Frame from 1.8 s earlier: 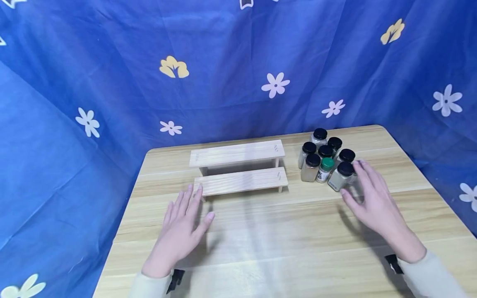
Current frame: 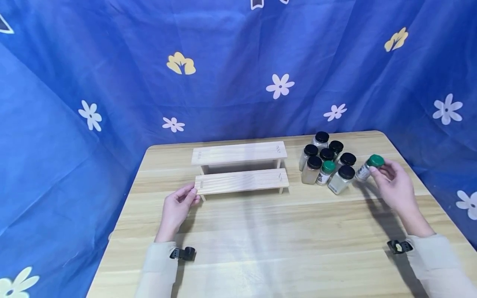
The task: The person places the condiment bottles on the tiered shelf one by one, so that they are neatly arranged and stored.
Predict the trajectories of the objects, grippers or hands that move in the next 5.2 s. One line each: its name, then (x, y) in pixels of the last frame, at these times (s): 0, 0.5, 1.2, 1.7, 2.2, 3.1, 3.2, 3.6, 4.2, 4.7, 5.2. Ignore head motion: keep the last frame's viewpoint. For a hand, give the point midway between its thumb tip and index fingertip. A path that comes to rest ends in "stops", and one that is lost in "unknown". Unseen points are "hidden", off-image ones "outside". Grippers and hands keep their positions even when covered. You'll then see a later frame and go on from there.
small green-capped spice bottle: (369, 168) (369, 150) (284, 139) (223, 141) (199, 141) (198, 145) stops
right hand: (364, 166) (363, 147) (274, 134) (208, 136) (184, 136) (202, 135) (210, 135) (247, 138) (310, 150) (338, 170) (331, 178)

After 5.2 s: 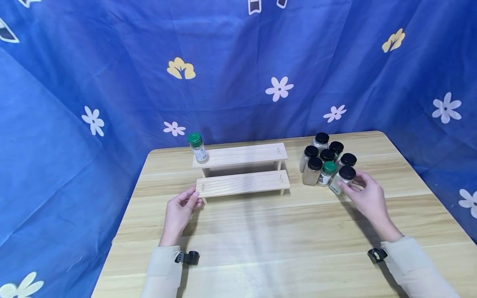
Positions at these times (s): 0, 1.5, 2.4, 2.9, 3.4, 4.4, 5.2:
black-capped jar of pale green powder: (342, 180) (295, 142) (223, 145) (218, 147) stops
right hand: (333, 179) (287, 139) (209, 139) (203, 141) (211, 141) (291, 156) (338, 155)

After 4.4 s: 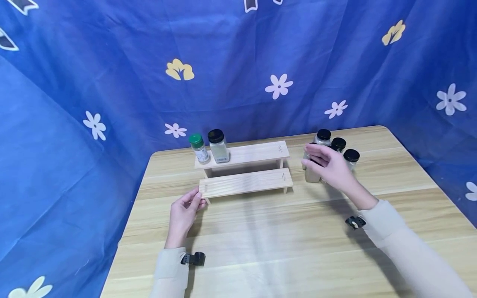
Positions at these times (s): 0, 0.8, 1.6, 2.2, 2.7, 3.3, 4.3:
black-capped jar of gray powder: (350, 160) (350, 160) (351, 162) (350, 143) (314, 138) (262, 142) (241, 144)
right hand: (293, 153) (340, 152) (340, 159) (339, 140) (304, 135) (249, 138) (230, 139)

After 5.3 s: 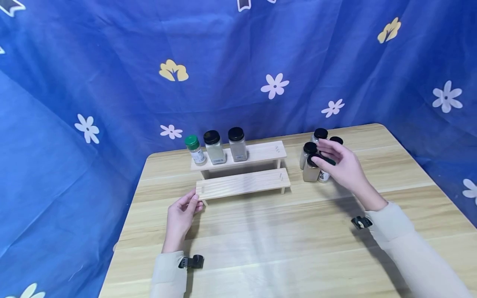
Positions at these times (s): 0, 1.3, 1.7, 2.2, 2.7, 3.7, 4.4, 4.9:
small green-capped spice bottle: (324, 175) (330, 166) (332, 146) (294, 136) (262, 139) (256, 143) stops
right hand: (304, 150) (319, 160) (320, 139) (280, 128) (247, 130) (255, 136) (303, 151) (302, 162)

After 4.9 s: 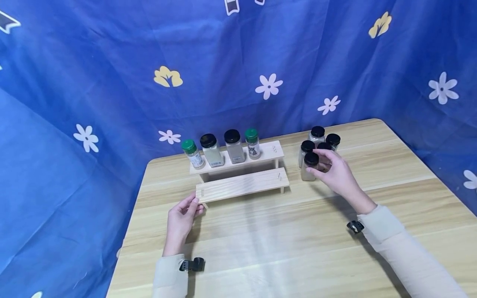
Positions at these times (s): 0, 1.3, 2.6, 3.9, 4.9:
black-capped jar of brown powder: (309, 167) (299, 150) (271, 140) stops
black-capped jar of dark green herbs: (332, 143) (332, 143) (332, 143) (332, 143) (340, 136)
right hand: (299, 161) (287, 147) (260, 134) (326, 142) (333, 134)

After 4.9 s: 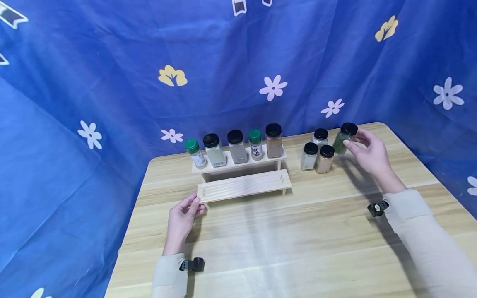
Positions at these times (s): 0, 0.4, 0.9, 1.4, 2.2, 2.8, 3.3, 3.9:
black-capped jar of dark green herbs: (344, 138) (336, 136) (290, 160) (250, 176) (213, 185) stops
right hand: (337, 136) (330, 132) (284, 157) (240, 172) (202, 181) (209, 179) (254, 167) (314, 147)

